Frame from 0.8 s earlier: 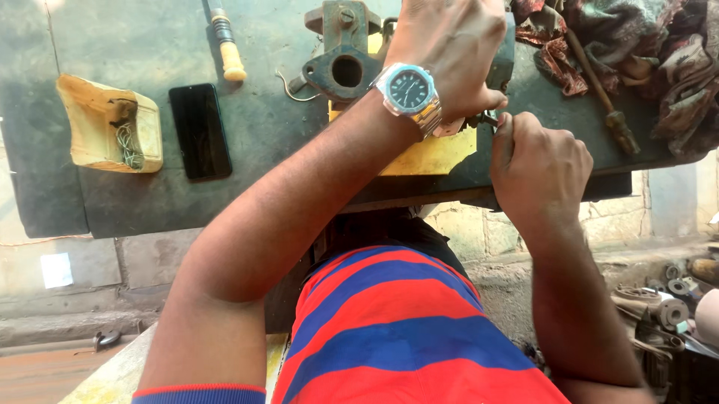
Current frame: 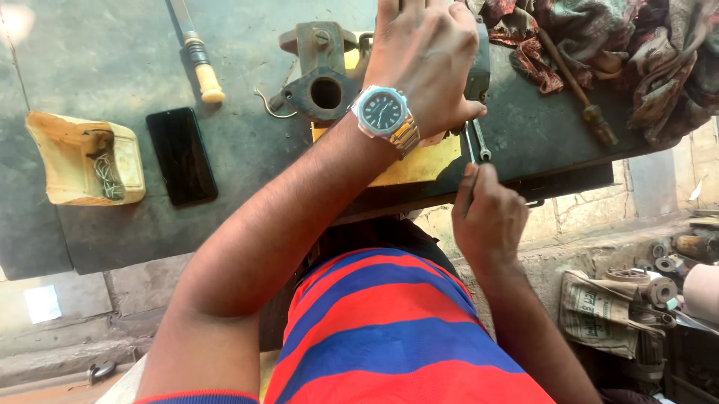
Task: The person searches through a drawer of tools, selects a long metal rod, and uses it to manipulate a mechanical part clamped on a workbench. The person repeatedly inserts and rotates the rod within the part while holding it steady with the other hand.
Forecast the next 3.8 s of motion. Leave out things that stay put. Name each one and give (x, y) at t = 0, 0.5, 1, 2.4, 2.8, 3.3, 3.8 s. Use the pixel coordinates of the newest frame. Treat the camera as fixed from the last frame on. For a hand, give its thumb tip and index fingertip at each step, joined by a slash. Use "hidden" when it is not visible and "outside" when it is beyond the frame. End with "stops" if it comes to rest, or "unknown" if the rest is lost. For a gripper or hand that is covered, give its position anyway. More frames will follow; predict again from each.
slim metal spanner: (470, 149) (454, 154) (453, 124) (489, 142) (513, 108) (480, 97) (487, 107)
left hand: (475, 104)/(443, 29) (474, 101)/(446, 13) (467, 107)/(444, 15) (436, 128)/(425, 125) (438, 130)/(453, 106) (441, 130)/(445, 25) (437, 119)/(435, 18)
right hand: (469, 166)/(470, 189) (446, 159)/(447, 172) (449, 133)/(454, 131) (508, 146)/(492, 134) (514, 103)/(496, 116) (479, 84)/(472, 107) (477, 110)/(476, 122)

